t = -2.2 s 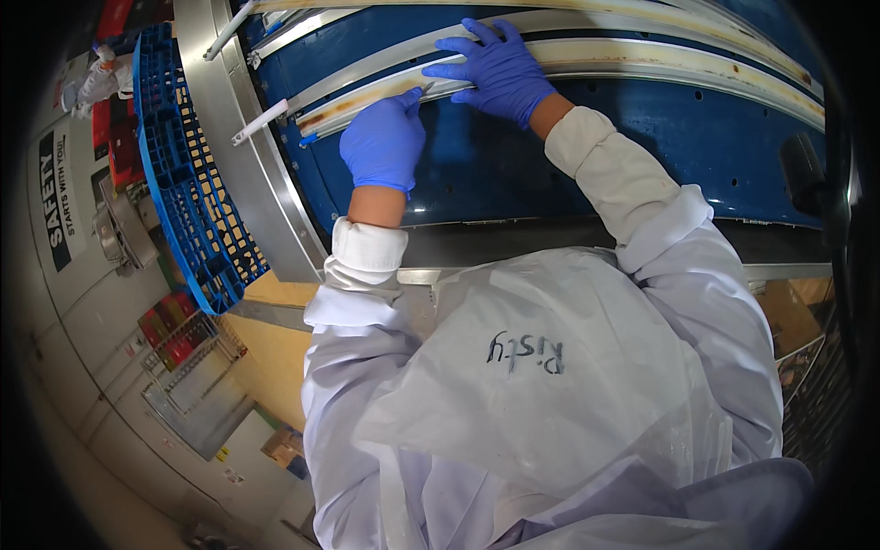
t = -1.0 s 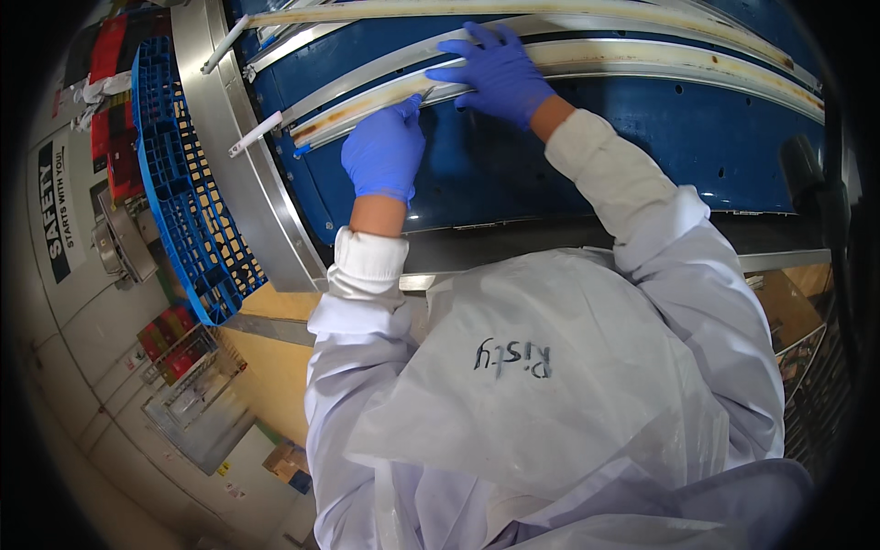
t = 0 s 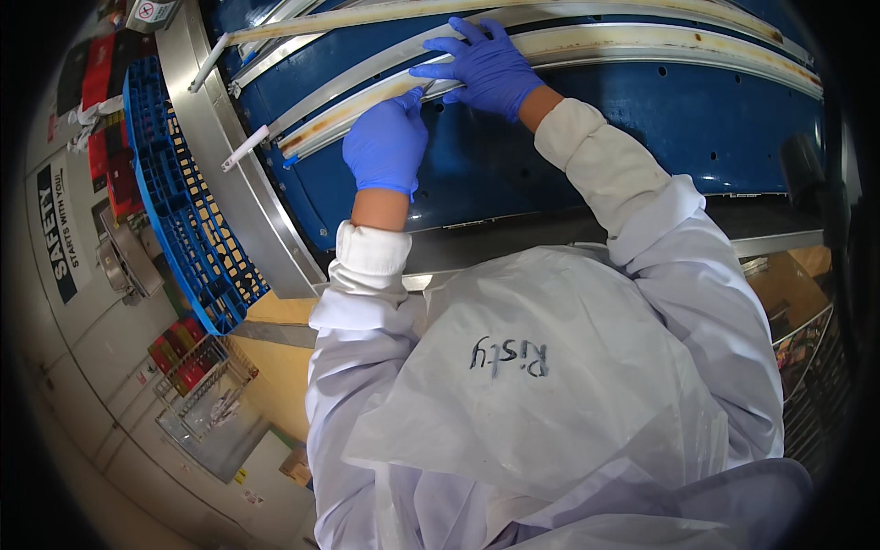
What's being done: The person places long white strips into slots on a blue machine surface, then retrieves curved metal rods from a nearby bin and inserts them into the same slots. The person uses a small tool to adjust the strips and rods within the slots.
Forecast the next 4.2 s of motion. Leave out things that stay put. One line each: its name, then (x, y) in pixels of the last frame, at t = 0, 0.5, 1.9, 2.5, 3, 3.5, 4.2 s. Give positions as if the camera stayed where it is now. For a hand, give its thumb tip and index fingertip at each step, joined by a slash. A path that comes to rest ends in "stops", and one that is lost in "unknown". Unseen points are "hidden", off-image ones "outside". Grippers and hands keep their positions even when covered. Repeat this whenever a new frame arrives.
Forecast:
small metal scraper blade: (426, 87) (444, 82) (475, 79) (495, 68) (498, 63) stops
left hand: (418, 105)/(414, 98) (438, 101)/(432, 92) (472, 93)/(461, 86) (485, 84)/(479, 75) (496, 79)/(482, 68) stops
right hand: (450, 93)/(418, 73) (483, 84)/(457, 53) (524, 74)/(494, 42) (525, 72)/(496, 39) (518, 68)/(489, 38) (523, 64)/(495, 27) (563, 59)/(538, 21)

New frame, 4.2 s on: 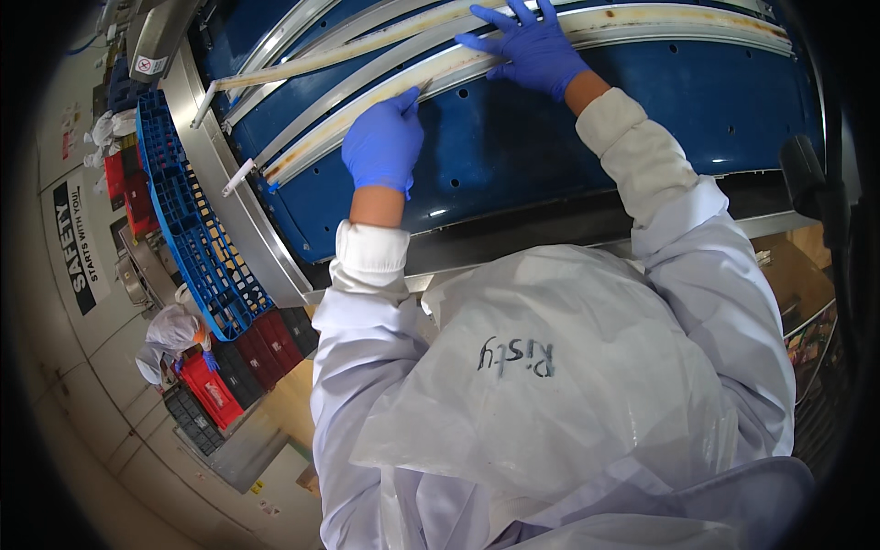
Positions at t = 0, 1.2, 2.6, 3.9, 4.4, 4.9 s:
small metal scraper blade: (424, 85) (421, 87) (448, 81) (461, 78) (466, 68) (465, 70)
left hand: (414, 103)/(413, 94) (415, 101)/(410, 94) (438, 98)/(433, 89) (449, 95)/(444, 83) (451, 88)/(450, 78) (455, 86)/(450, 76)
right hand: (492, 71)/(461, 39) (481, 78)/(446, 58) (486, 77)/(451, 61) unknown

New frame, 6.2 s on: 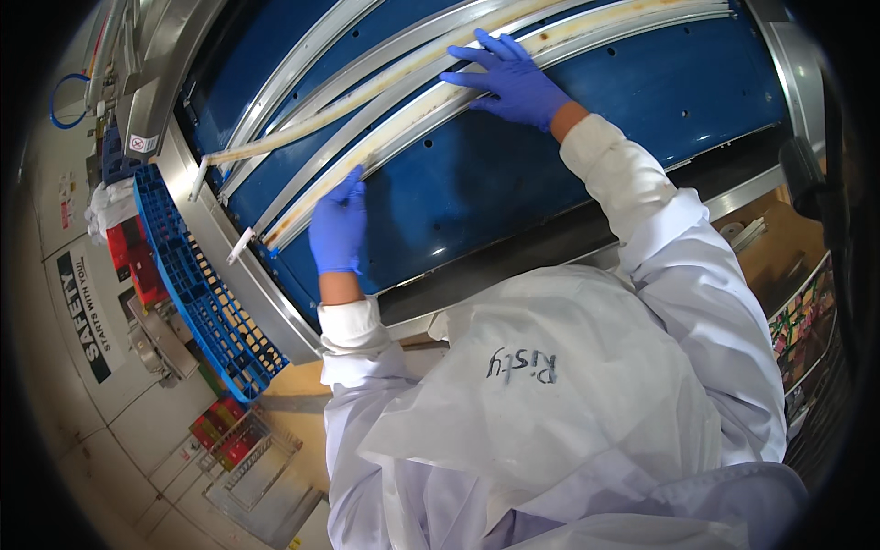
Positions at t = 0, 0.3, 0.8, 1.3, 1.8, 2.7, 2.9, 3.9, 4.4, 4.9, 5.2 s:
small metal scraper blade: (366, 164) (444, 111) (446, 106) (454, 102) (467, 98) (466, 91) (468, 92) (478, 86) (485, 78) (394, 145) (494, 80)
left hand: (362, 180)/(359, 167) (439, 135)/(434, 124) (444, 126)/(438, 118) (451, 120)/(443, 114) (464, 113)/(455, 111) (464, 110)/(456, 104) (461, 110)/(455, 106) (474, 102)/(464, 96) (483, 96)/(477, 89) (393, 157)/(384, 152) (490, 102)/(480, 93)
right hand: (476, 97)/(448, 75) (509, 87)/(478, 68) (500, 93)/(469, 74) (502, 94)/(471, 74) (499, 94)/(469, 74) (500, 95)/(470, 74) (499, 95)/(469, 74) (500, 94)/(469, 68) (501, 89)/(472, 58) (505, 92)/(472, 61) (555, 71)/(526, 34)

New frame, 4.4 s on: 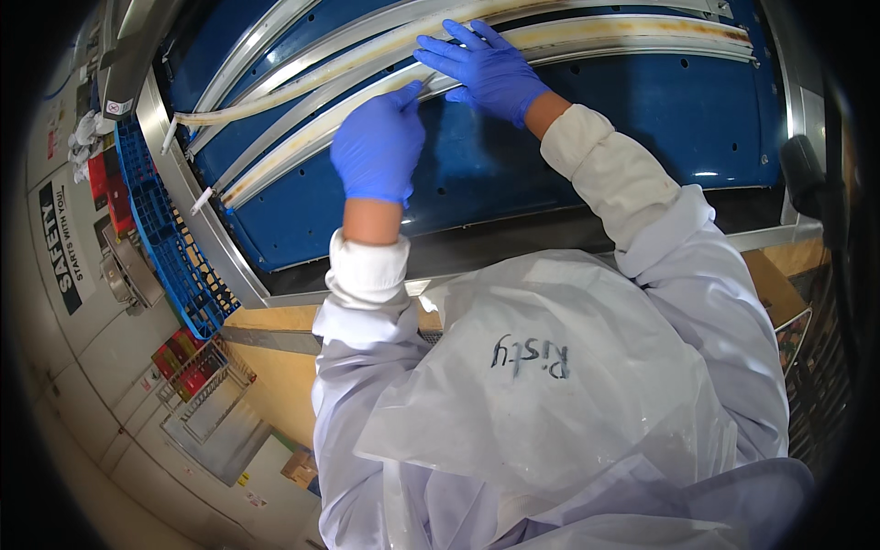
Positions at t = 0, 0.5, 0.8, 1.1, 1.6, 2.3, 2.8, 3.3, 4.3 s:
small metal scraper blade: (426, 81) (335, 133) (434, 84) (442, 79) (444, 76) (453, 73) (458, 74) (464, 73) (482, 62)
left hand: (417, 101)/(417, 90) (331, 147)/(326, 138) (423, 109)/(419, 96) (435, 102)/(429, 92) (432, 95)/(431, 84) (444, 93)/(439, 81) (448, 90)/(443, 81) (452, 88)/(450, 78) (471, 78)/(466, 71)
right hand: (451, 88)/(423, 55) (455, 92)/(423, 57) (513, 77)/(485, 36) (507, 81)/(484, 39) (508, 81)/(481, 37) (504, 79)/(481, 36) (501, 83)/(476, 40) (504, 84)/(475, 39) (505, 84)/(477, 33)

